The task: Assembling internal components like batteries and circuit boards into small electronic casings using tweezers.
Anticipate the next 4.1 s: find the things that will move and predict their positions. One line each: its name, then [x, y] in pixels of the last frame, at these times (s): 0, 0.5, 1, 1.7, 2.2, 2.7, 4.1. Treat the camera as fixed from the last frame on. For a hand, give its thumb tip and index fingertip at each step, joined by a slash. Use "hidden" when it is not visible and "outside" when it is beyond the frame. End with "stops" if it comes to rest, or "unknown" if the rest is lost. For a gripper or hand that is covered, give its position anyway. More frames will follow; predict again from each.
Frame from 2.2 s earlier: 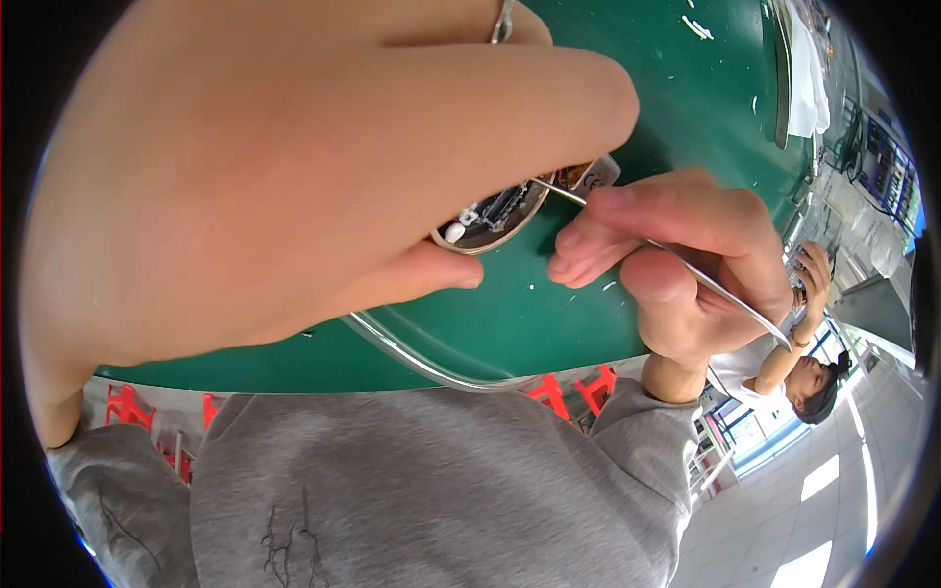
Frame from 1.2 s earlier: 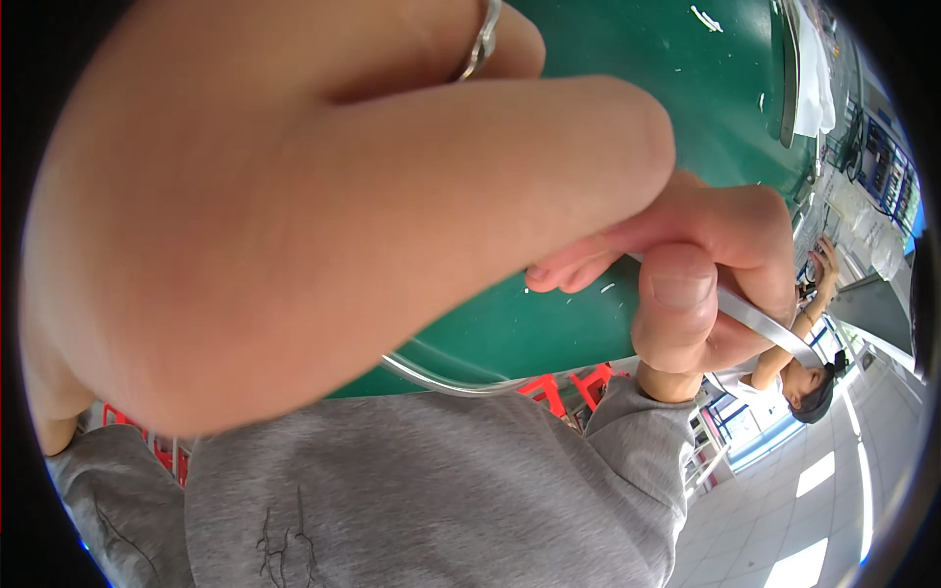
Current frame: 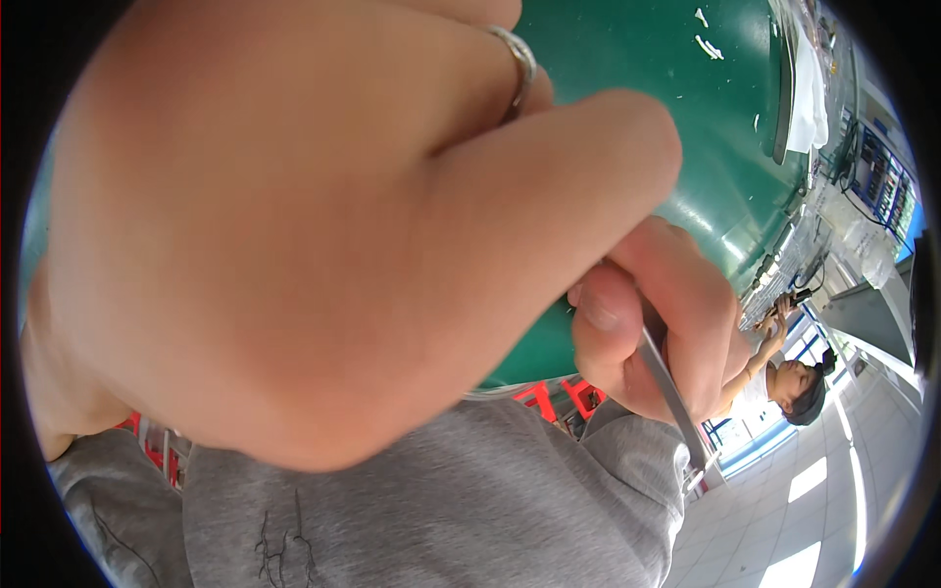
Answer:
round gold watch casing with wired battery: hidden hidden hidden [503, 243] [513, 235] [525, 232] [534, 229]
metal tweezers: [656, 367] [610, 387] [603, 381] [622, 400] [637, 429] [650, 414] [719, 239]
left hand: [397, 267]/[522, 116] [420, 254]/[485, 110] [445, 265]/[500, 110] [440, 299]/[553, 145] [445, 320]/[551, 142] [471, 309]/[578, 153] [456, 281]/[568, 166]
right hand: [595, 275]/[611, 214] [519, 303]/[563, 240] [510, 286]/[572, 229] [519, 266]/[575, 211] [515, 280]/[573, 211] [535, 279]/[588, 213] [670, 184]/[604, 187]

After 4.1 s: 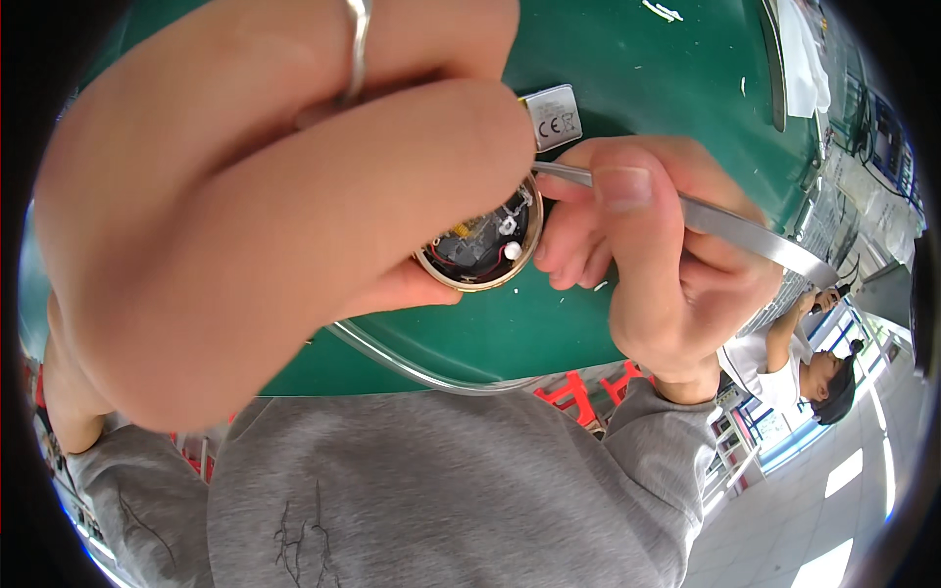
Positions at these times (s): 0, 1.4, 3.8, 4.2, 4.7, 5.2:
round gold watch casing with wired battery: [479, 232] [490, 148] [467, 162] [454, 173] [428, 183] hidden
metal tweezers: [698, 218] [673, 223] [613, 341] [614, 344] [603, 357] [573, 326]
left hand: [416, 291]/[497, 161] [439, 198]/[561, 65] [465, 300]/[516, 155] [445, 297]/[509, 156] [418, 286]/[503, 147] [412, 246]/[523, 133]
right hand: [622, 160]/[563, 176] [561, 170]/[540, 164] [527, 265]/[544, 239] [515, 276]/[534, 245] [512, 281]/[534, 255] [501, 282]/[531, 258]

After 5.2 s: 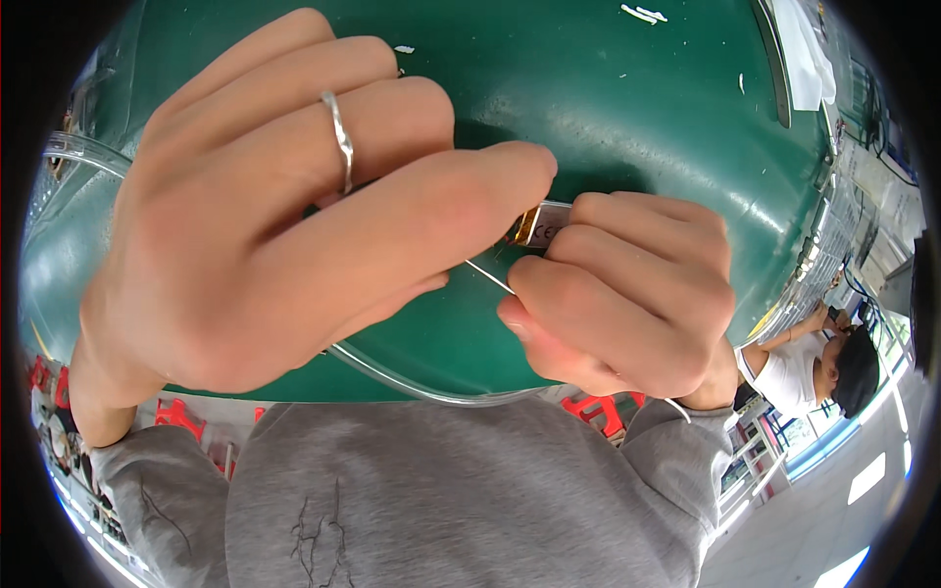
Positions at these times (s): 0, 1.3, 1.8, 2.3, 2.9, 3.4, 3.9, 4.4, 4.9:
metal tweezers: [581, 335] [606, 351] [611, 343] [618, 371] [629, 378] hidden hidden hidden [621, 366]
left hand: [428, 262]/[522, 157] [402, 280]/[490, 176] [408, 262]/[497, 172] [403, 261]/[513, 176] [375, 264]/[483, 175] [394, 267]/[512, 178] [391, 265]/[513, 179] [394, 271]/[522, 178] [405, 268]/[510, 176]
right hand: [514, 293]/[539, 271] [525, 271]/[559, 253] [554, 269]/[559, 250] [541, 261]/[574, 276] [531, 292]/[570, 298] [532, 278]/[584, 277] [532, 278]/[584, 277] [535, 275]/[571, 275] [530, 275]/[572, 269]

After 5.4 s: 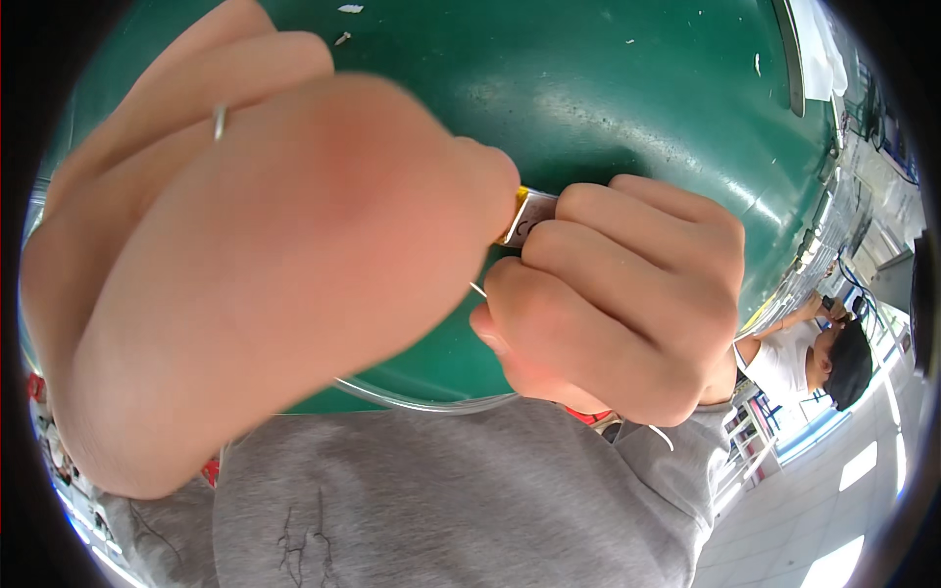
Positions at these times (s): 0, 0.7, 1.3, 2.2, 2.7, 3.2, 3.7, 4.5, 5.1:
round gold watch casing with wired battery: hidden hidden hidden hidden [460, 298] [434, 218] [419, 50] [191, 343] [196, 314]
metal tweezers: [573, 367] [548, 370] [644, 431] [620, 387] [601, 355] [604, 331] [702, 175] hidden hidden
silver air blow gun with clear hose: hidden hidden hidden hidden hidden hidden [861, 264] outside [224, 386]
left hand: [375, 279]/[499, 161] [362, 289]/[492, 167] [369, 279]/[496, 168] [400, 246]/[505, 165] [393, 303]/[516, 150] [416, 336]/[489, 110] [313, 181]/outside [166, 343]/[192, 319] [182, 308]/[199, 308]
right hand: [512, 312]/[531, 271] [482, 279]/[528, 288] [523, 314]/[539, 273] [522, 283]/[566, 284] [518, 270]/[543, 257] [509, 260]/[549, 246] [707, 166]/[731, 138] [592, 498]/[574, 449] [262, 362]/[242, 346]

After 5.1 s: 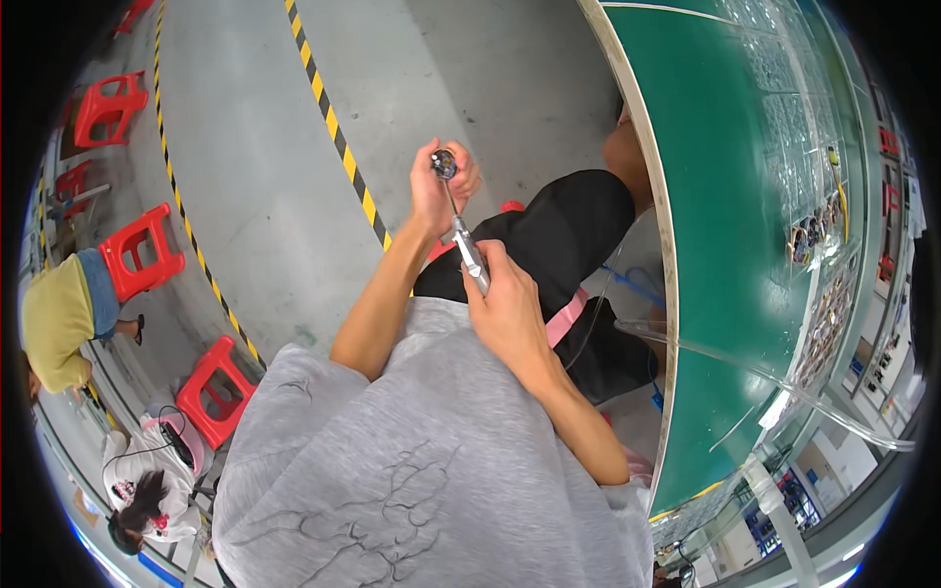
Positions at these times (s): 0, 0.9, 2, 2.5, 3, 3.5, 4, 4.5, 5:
round gold watch casing with wired battery: [443, 163] [443, 178] [561, 219] [565, 224] [406, 160] [417, 149] [722, 418] [744, 390] [749, 374]
metal tweezers: hidden hidden hidden hidden hidden hidden [697, 419] [703, 415] [720, 401]
silver air blow gun with clear hose: [470, 254] [470, 260] [594, 388] [566, 386] [429, 243] [511, 370] [710, 493] [732, 460] [732, 460]
left hand: [441, 141]/[458, 170] [436, 152]/[458, 182] [511, 189]/[594, 169] [547, 229]/[575, 179] [388, 141]/[425, 138] [388, 139]/[412, 124] [690, 460]/[737, 405] [727, 397]/[754, 392] [734, 381]/[762, 374]
right hand: [469, 281]/[478, 252] [470, 282]/[479, 256] [566, 414]/[582, 363] [557, 400]/[577, 354] [459, 266]/[463, 252] [542, 387]/[546, 349] [716, 485]/[711, 483] [729, 430]/[737, 430] [764, 407]/[769, 400]

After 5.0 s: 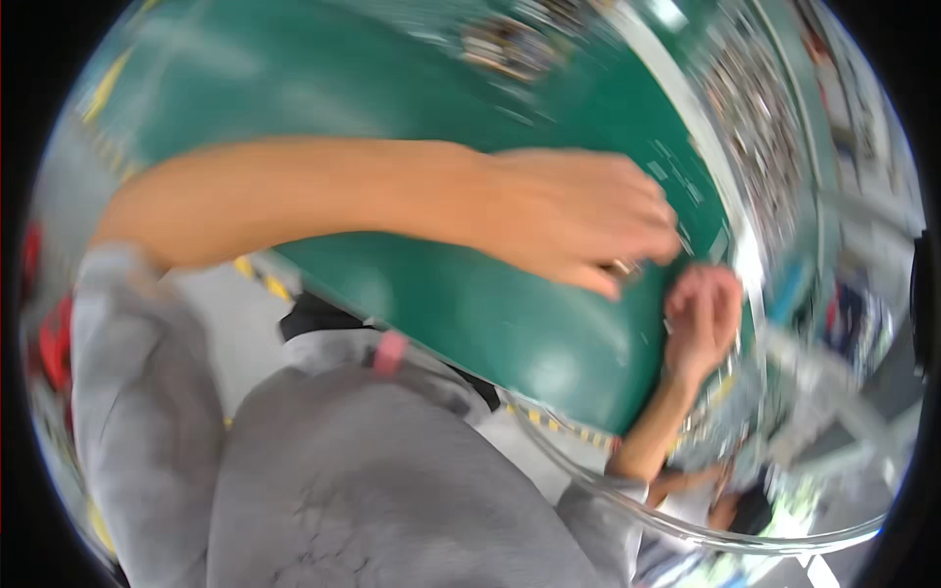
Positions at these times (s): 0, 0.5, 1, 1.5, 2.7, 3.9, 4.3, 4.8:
round gold watch casing with wired battery: [623, 266] [599, 249] [595, 278] [599, 285] [594, 284] [612, 277] stops
metal tweezers: [666, 290] [674, 262] [613, 363] [601, 370] [602, 380] [724, 367] [685, 321] [717, 323]
left hand: [601, 289]/[650, 254] [568, 276]/[631, 253] [573, 288]/[623, 255] [567, 293]/[626, 259] [559, 288]/[625, 262] [581, 278]/[635, 253] [587, 282]/[639, 250] [578, 293]/[629, 261]
right hand: [706, 284]/[711, 270] [704, 277]/[689, 250] [644, 323]/[653, 311] [619, 323]/[633, 300] [613, 317]/[631, 299] [692, 349]/[659, 339] [694, 320]/[705, 266] [719, 322]/[711, 280]

